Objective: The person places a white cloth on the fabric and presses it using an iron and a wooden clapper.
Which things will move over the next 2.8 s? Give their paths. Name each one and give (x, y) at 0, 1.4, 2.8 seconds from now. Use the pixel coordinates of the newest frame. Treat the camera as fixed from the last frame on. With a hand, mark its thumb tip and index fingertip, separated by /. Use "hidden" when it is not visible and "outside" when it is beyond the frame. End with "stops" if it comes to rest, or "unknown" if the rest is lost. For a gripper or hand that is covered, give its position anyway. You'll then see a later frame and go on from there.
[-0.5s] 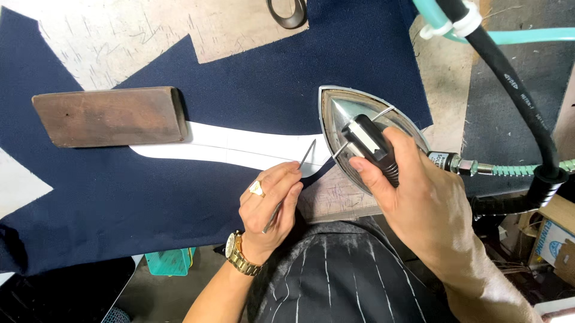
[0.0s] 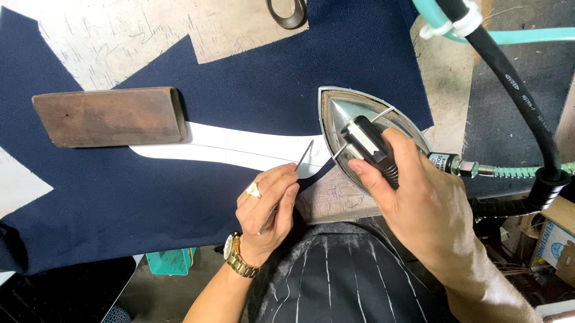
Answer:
thin metal tweezers: (287, 186) (284, 186) (275, 190)
left hand: (292, 185)/(296, 179) (288, 184)/(294, 179) (279, 187)/(285, 183)
right hand: (357, 167)/(386, 136) (356, 168)/(387, 136) (342, 183)/(376, 156)

